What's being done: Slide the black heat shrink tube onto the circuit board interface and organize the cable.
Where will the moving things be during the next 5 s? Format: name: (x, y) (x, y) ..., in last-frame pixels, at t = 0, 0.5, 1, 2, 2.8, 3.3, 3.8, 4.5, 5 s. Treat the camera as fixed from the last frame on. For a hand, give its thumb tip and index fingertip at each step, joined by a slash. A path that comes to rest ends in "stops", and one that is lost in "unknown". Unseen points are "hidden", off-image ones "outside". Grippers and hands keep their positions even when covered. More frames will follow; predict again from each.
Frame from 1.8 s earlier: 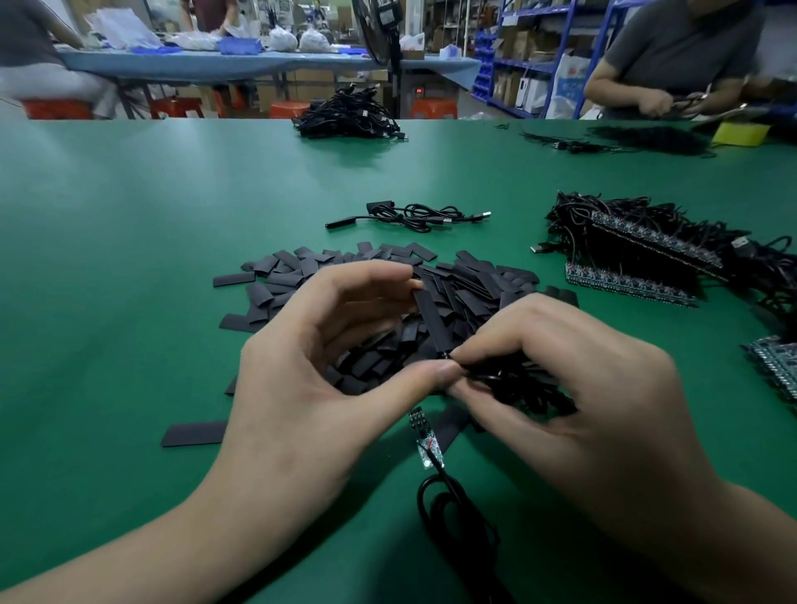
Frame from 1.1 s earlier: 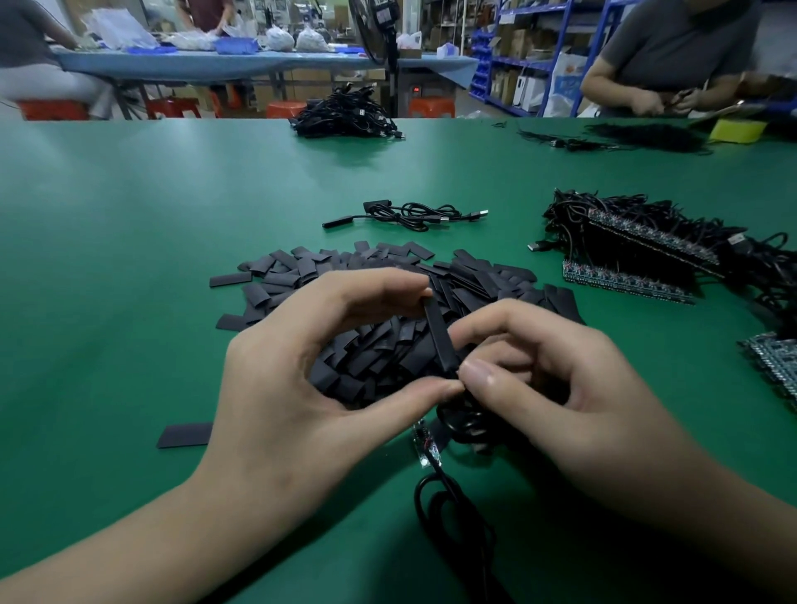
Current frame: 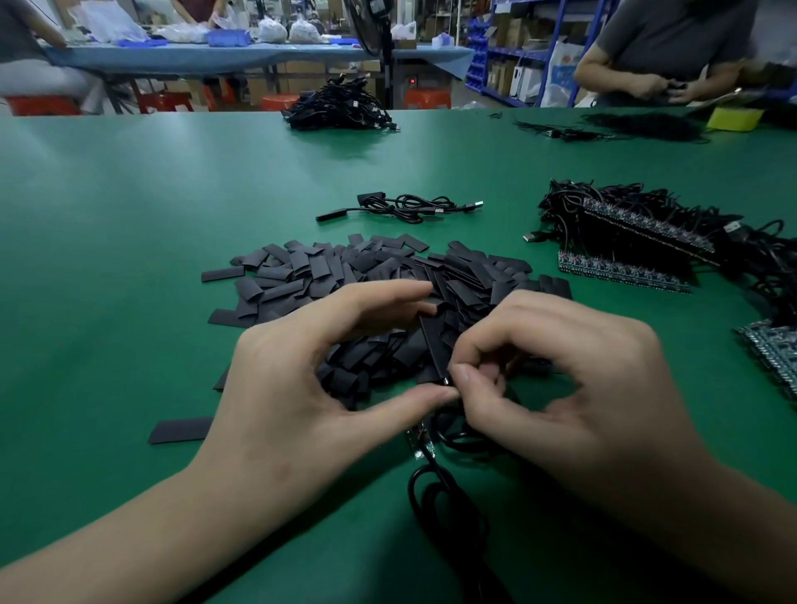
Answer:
black USB cable with circuit board: (467, 430) (480, 396) (510, 240) (406, 204) stops
black heat shrink tube: (435, 345) (412, 317) (451, 225) hidden hidden hidden hidden hidden hidden
black USB cable with circuit board: (450, 517) (450, 517) (441, 505) (454, 435) (493, 359) (505, 350) (519, 374) (510, 398) (509, 404)
black heat shrink tube: hidden hidden hidden hidden (379, 333) (420, 353) (409, 345) (412, 367) (410, 377)
left hand: (453, 389)/(426, 280) (434, 358)/(401, 258) (455, 380)/(435, 373) (414, 333)/(389, 313) (379, 334)/(380, 321) (402, 344)/(407, 330) (427, 361)/(414, 302) (442, 380)/(438, 328) (430, 392)/(427, 343)
right hand: (462, 372)/(465, 382) (432, 406)/(432, 375) (482, 244)/(498, 269) (392, 363)/(398, 372) (465, 321)/(466, 341) (446, 337)/(445, 360) (481, 306)/(455, 366) (454, 354)/(482, 409) (454, 362)/(479, 414)

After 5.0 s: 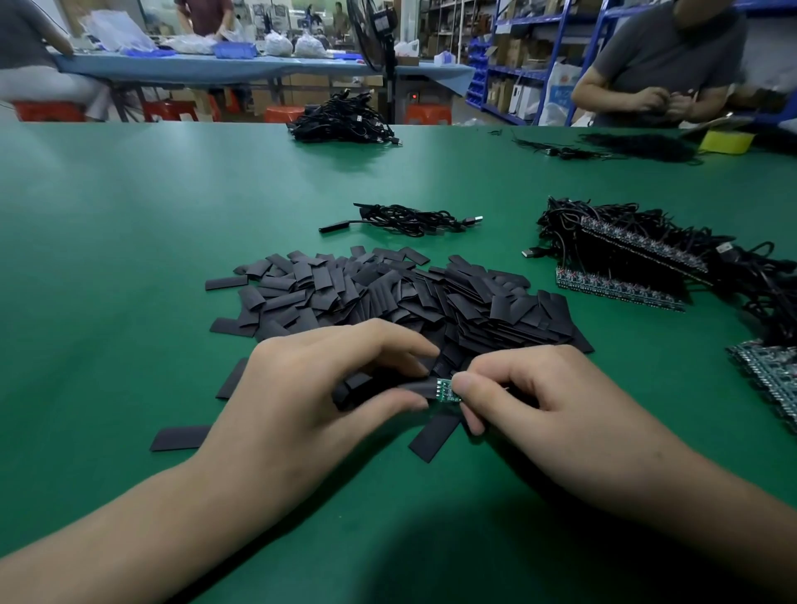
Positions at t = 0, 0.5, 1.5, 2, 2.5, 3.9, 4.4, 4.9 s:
black USB cable with circuit board: (508, 417) (509, 422) (514, 385) (528, 377) (517, 422) (502, 418) (505, 423) (497, 424)
black heat shrink tube: (411, 389) (410, 391) (404, 366) (399, 354) (393, 341) hidden hidden (408, 349)
left hand: (430, 404)/(429, 356) (434, 401)/(426, 363) (436, 377)/(427, 321) unknown
right hand: (454, 374)/(477, 426) (450, 381)/(478, 434) (454, 377)/(461, 378) (453, 368)/(456, 365) (461, 373)/(464, 348) (457, 356)/(455, 398) (459, 361)/(446, 401) (455, 365)/(448, 390)

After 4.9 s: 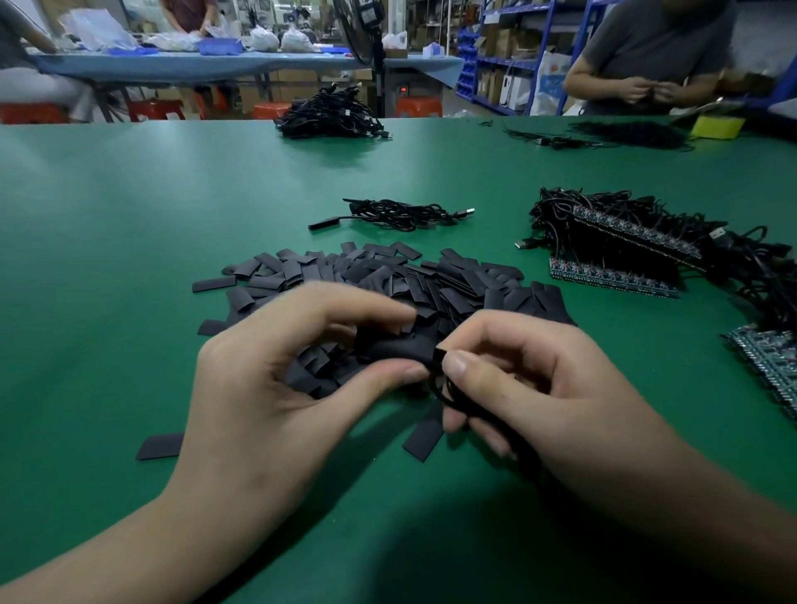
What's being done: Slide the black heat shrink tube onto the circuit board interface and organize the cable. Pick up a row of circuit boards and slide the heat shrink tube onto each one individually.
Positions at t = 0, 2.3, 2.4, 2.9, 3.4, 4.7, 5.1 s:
black USB cable with circuit board: (492, 421) (494, 434) (494, 439) (500, 435) (487, 406) (384, 212) (384, 212)
black heat shrink tube: (398, 347) (427, 350) (426, 355) (433, 358) (412, 322) (332, 212) (332, 212)
left hand: (411, 356)/(397, 299) (425, 376)/(430, 322) (415, 374)/(422, 325) (414, 386)/(440, 320) (407, 350)/(388, 271) (430, 374)/(434, 338) (492, 360)/(487, 321)
right hand: (448, 362)/(441, 388) (437, 369)/(445, 411) (431, 376)/(438, 416) (441, 368)/(446, 411) (448, 399)/(435, 371) (362, 184)/(362, 160) (503, 234)/(483, 228)

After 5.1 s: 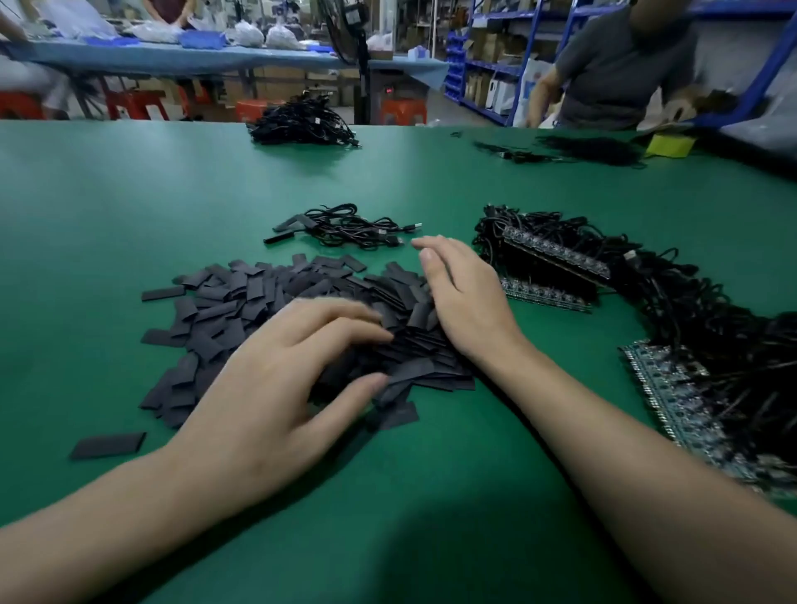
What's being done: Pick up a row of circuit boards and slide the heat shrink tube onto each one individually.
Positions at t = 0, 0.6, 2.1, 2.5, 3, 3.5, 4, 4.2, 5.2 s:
row of circuit boards with cables: (555, 249) (574, 256) hidden hidden hidden (417, 469) (398, 474) (397, 474) (372, 466)
left hand: (383, 373)/(388, 338) (561, 254)/(563, 231) unknown
right hand: (428, 254)/(415, 247) (435, 280)/(431, 289) unknown

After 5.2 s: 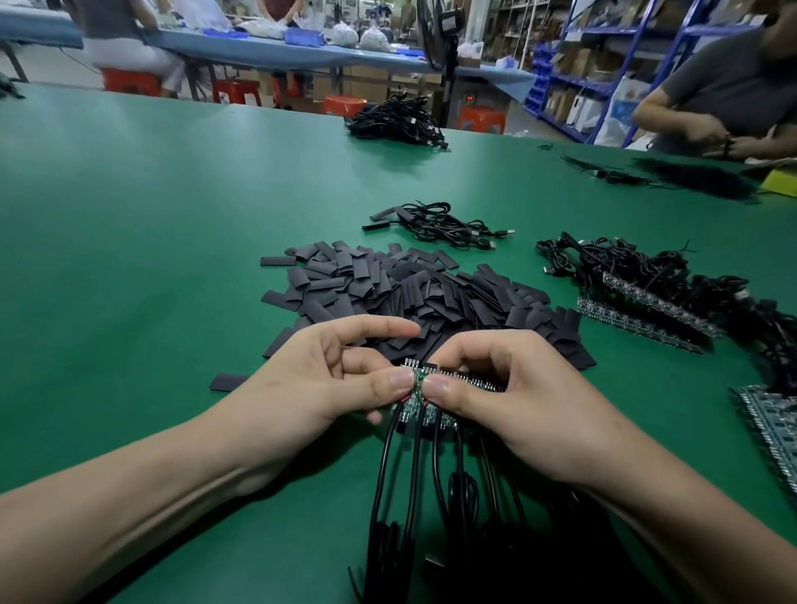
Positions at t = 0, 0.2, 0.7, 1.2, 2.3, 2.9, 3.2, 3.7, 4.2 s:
row of circuit boards with cables: (458, 455) (458, 452) (455, 476) (476, 468) stops
black USB cable with circuit board: hidden hidden (389, 444) (624, 284) (512, 359) (535, 395) (550, 419) (541, 423) (543, 385)
black heat shrink tube: hidden hidden hidden (448, 303) (435, 357) (433, 345) (436, 360) (443, 370) (435, 352)
left hand: (417, 386)/(427, 337) (414, 385)/(428, 333) (421, 335)/(409, 285) (456, 311)/(475, 288) (462, 367)/(454, 324) (449, 358)/(437, 325) (455, 376)/(452, 343) (459, 380)/(454, 343) (450, 364)/(448, 316)
right hand: (415, 380)/(422, 392) (418, 383)/(423, 396) (400, 370)/(402, 375) (655, 69)/(607, 123) (463, 337)/(463, 369) (490, 344)/(496, 397) (492, 356)/(511, 409) (471, 365)/(467, 373) (476, 366)/(476, 365)

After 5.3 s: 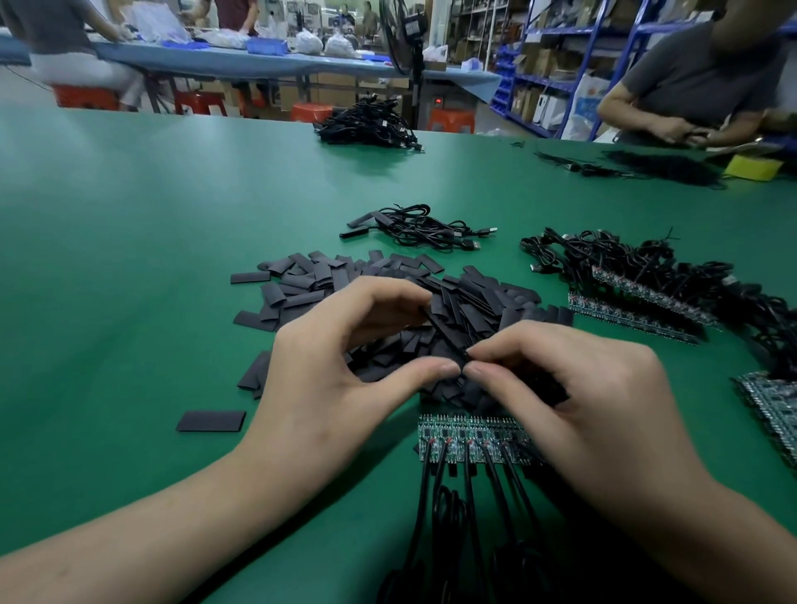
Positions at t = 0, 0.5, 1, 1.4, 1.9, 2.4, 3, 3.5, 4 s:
row of circuit boards with cables: (482, 486) (482, 486) (482, 486) (482, 486) (482, 486) (482, 486) (482, 486) (482, 486) (487, 465)
black USB cable with circuit board: (538, 386) (531, 395) (534, 392) (522, 400) (525, 398) (523, 399) (545, 391) (468, 176) (395, 216)
black heat shrink tube: (446, 333) (440, 333) (446, 338) (436, 348) (440, 347) (441, 349) (422, 312) (399, 180) (339, 207)
left hand: (455, 363)/(427, 298) (450, 369)/(425, 298) (448, 358)/(434, 297) (439, 372)/(429, 315) (437, 370)/(435, 308) (453, 373)/(438, 308) (443, 338)/(405, 284) (466, 376)/(430, 403) (472, 403)/(446, 378)
right hand: (474, 365)/(472, 360) (466, 382)/(457, 363) (472, 373)/(456, 355) (458, 392)/(445, 366) (459, 387)/(448, 379) (462, 391)/(444, 383) (493, 361)/(492, 366) (436, 173)/(437, 173) (427, 252)/(418, 271)

